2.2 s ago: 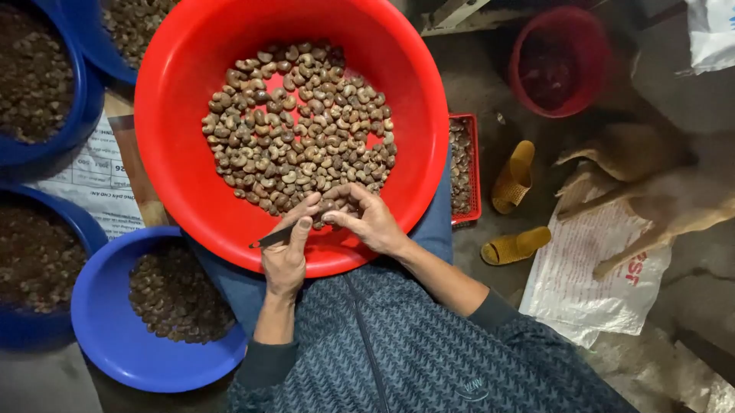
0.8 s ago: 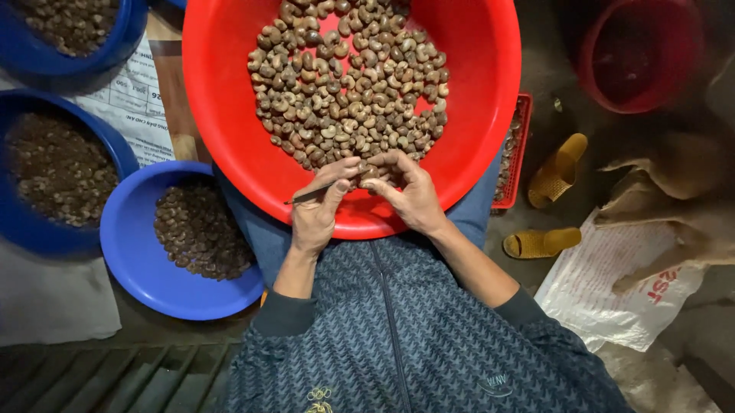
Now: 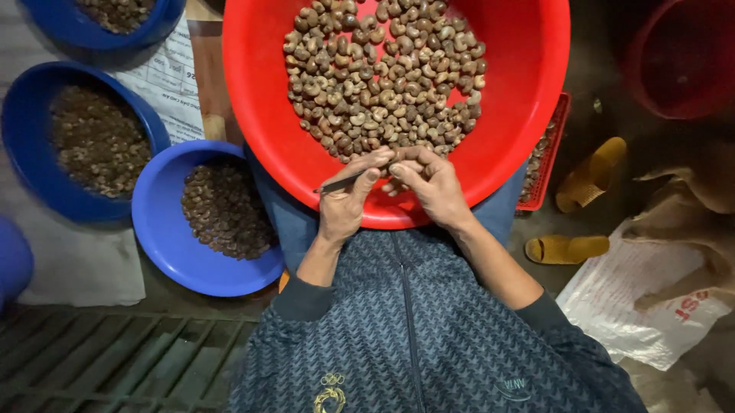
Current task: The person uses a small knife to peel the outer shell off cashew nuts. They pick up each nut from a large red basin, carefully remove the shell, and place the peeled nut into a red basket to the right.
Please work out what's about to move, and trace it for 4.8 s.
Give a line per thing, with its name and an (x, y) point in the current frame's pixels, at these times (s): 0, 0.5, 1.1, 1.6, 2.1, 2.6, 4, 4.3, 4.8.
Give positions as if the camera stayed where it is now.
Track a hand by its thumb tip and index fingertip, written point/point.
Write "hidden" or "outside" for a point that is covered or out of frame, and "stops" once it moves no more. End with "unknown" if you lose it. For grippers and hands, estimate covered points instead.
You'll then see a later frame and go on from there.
small dark knife: (346, 181) (355, 184) (355, 171) (352, 170) (331, 176) (334, 176) (346, 185) stops
handful of brown cashew nuts: (389, 166) (406, 160) hidden hidden hidden hidden hidden hidden hidden
left hand: (381, 171)/(387, 161) (386, 168)/(393, 156) (377, 159)/(385, 152) (377, 158)/(384, 149) (354, 164)/(363, 154) (355, 164)/(365, 154) (377, 171)/(386, 160) (383, 174)/(392, 164) (383, 174)/(393, 166)
right hand: (393, 170)/(392, 156) (410, 172)/(404, 155) (536, 153)/(537, 156) (577, 131)/(588, 113) (432, 126)/(438, 118) (425, 131)/(428, 120) (396, 172)/(399, 149) stops

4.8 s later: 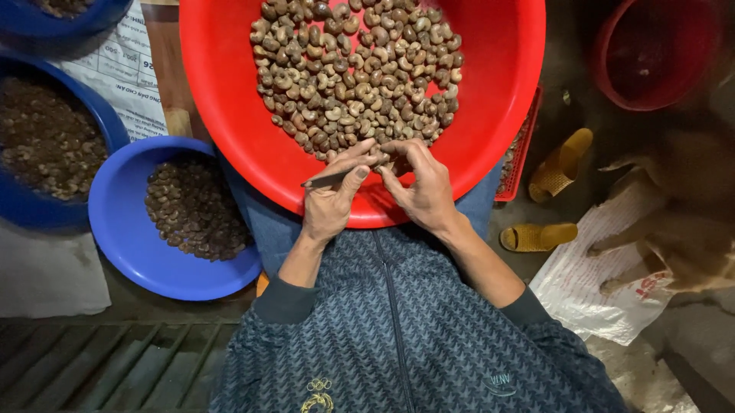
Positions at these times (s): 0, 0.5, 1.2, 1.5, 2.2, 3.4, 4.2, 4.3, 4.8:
small dark knife: (333, 178) (327, 178) (327, 179) (327, 178) (326, 179) (324, 164) (304, 169) (306, 168) (323, 183)
left hand: (367, 169)/(376, 160) (360, 165)/(369, 155) (354, 167)/(363, 155) (359, 171)/(369, 159) (361, 166)/(368, 155) (345, 151)/(357, 141) (325, 160)/(334, 150) (326, 161)/(336, 148) (356, 168)/(365, 154)
right hand: (383, 167)/(385, 147) (373, 168)/(380, 148) (382, 161)/(377, 151) (381, 160)/(377, 134) (389, 161)/(386, 139) (541, 145)/(552, 138) (395, 122)/(404, 111) (391, 123)/(403, 112) (378, 165)/(372, 155)

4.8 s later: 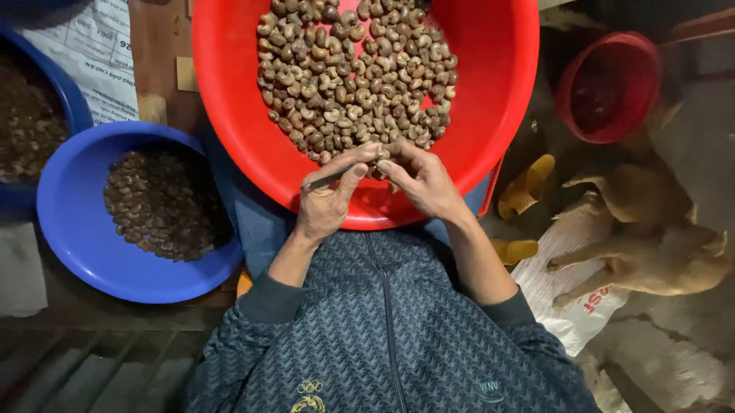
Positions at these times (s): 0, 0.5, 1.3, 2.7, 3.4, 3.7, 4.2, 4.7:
handful of brown cashew nuts: (381, 157) (383, 157) (389, 159) (383, 162) (531, 150) hidden hidden hidden
left hand: (368, 165)/(377, 152) (367, 170)/(377, 159) (365, 168)/(376, 160) (371, 170)/(377, 161) (369, 161)/(378, 155) (367, 159)/(376, 152) (362, 165)/(367, 153) (350, 169)/(356, 157)
right hand: (383, 166)/(377, 156) (381, 168)/(380, 146) (384, 170)/(387, 146) (379, 172)/(380, 151) (530, 151)/(545, 134) (496, 176)/(501, 173) (516, 124)/(527, 105) (413, 109)/(423, 99)

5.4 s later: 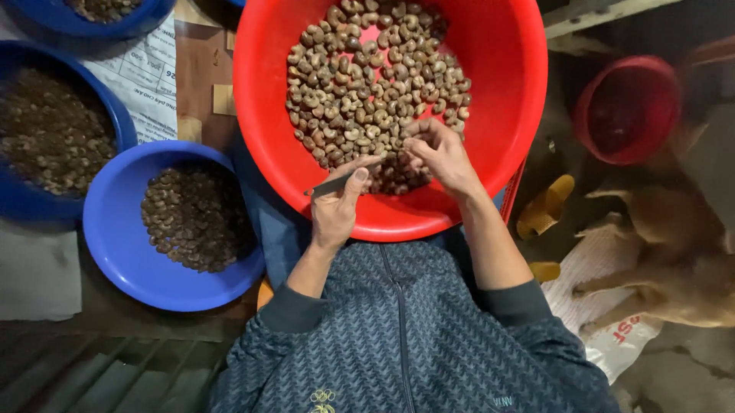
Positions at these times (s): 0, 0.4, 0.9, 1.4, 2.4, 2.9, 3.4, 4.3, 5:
small dark knife: (336, 184) (353, 187) (347, 186) (348, 187) (354, 184) (350, 179) (352, 181) (351, 182) (346, 177)
handful of brown cashew nuts: (409, 145) (400, 165) (397, 172) (392, 170) (396, 165) (397, 165) (398, 173) (397, 172) hidden
left hand: (364, 169)/(372, 157) (383, 175)/(391, 163) (381, 179)/(389, 168) (377, 176)/(385, 165) (386, 173)/(389, 164) (379, 169)/(386, 159) (382, 174)/(390, 165) (383, 174)/(389, 165) (371, 168)/(378, 161)
right hand: (406, 141)/(408, 132) (404, 168)/(402, 149) (392, 184)/(395, 156) (389, 181)/(391, 156) (386, 174)/(394, 146) (395, 178)/(400, 148) (402, 176)/(393, 155) (403, 172)/(388, 152) (504, 160)/(502, 145)

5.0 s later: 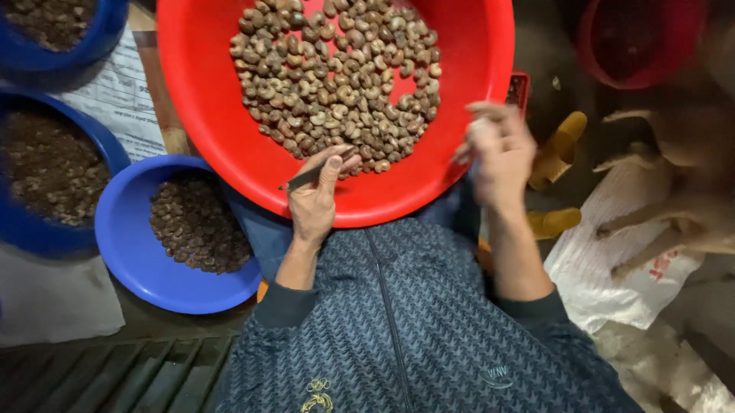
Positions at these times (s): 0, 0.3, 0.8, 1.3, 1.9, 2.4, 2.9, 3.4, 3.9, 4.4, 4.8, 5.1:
small dark knife: (312, 174) (316, 171) (307, 173) (297, 186) (296, 181) (304, 189) (301, 190) (296, 191) (297, 187) (300, 191) (302, 189) (306, 192)
handful of brown cashew nuts: hidden hidden hidden hidden (368, 126) (351, 153) (352, 161) stops
left hand: (336, 160)/(343, 151) (336, 159)/(344, 148) (330, 158)/(338, 149) (320, 171)/(328, 161) (319, 164)/(327, 149) (337, 170)/(342, 155) (336, 175)/(343, 165) (329, 173)/(334, 160) (323, 172)/(331, 159) (333, 176)/(341, 166) (333, 173)/(340, 163) (342, 176)/(345, 165)
right hand: (477, 124)/(474, 108) (520, 122)/(518, 120) (541, 104)/(550, 86) (401, 107)/(403, 98) (364, 131)/(362, 115) (364, 157)/(355, 138) (360, 172)/(358, 144) (353, 177)/(350, 143) (359, 173)/(356, 140) (353, 176)/(353, 140) (349, 178)/(353, 144) (350, 179)/(354, 147)

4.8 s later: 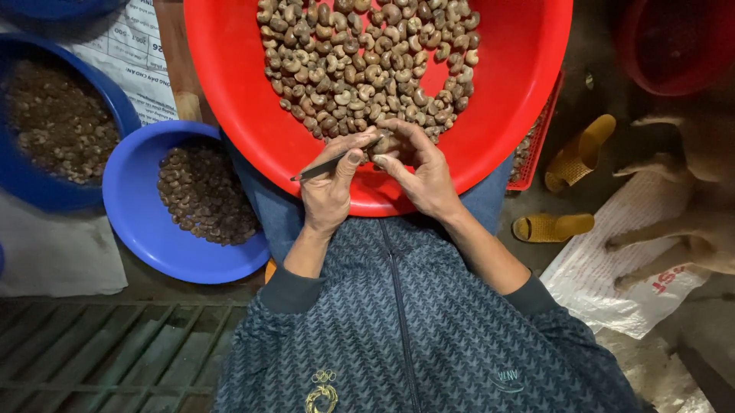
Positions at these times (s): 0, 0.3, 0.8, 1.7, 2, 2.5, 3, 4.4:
small dark knife: (328, 165) (332, 169) (332, 170) (327, 171) (324, 169) (320, 163) (325, 157) (306, 158)
handful of brown cashew nuts: (385, 143) (384, 145) (384, 142) (387, 144) (385, 150) (535, 116) hidden hidden
left hand: (363, 152)/(370, 141) (372, 155)/(376, 144) (370, 154)/(375, 142) (366, 159)/(373, 149) (355, 156)/(364, 144) (353, 151)/(360, 136) (350, 145)/(355, 133) (327, 147)/(339, 135)
right hand: (376, 158)/(383, 123) (376, 159)/(383, 126) (373, 157)/(380, 120) (394, 156)/(379, 125) (390, 161)/(373, 129) (517, 123)/(534, 90) (532, 145)/(535, 138) (414, 116)/(417, 102)

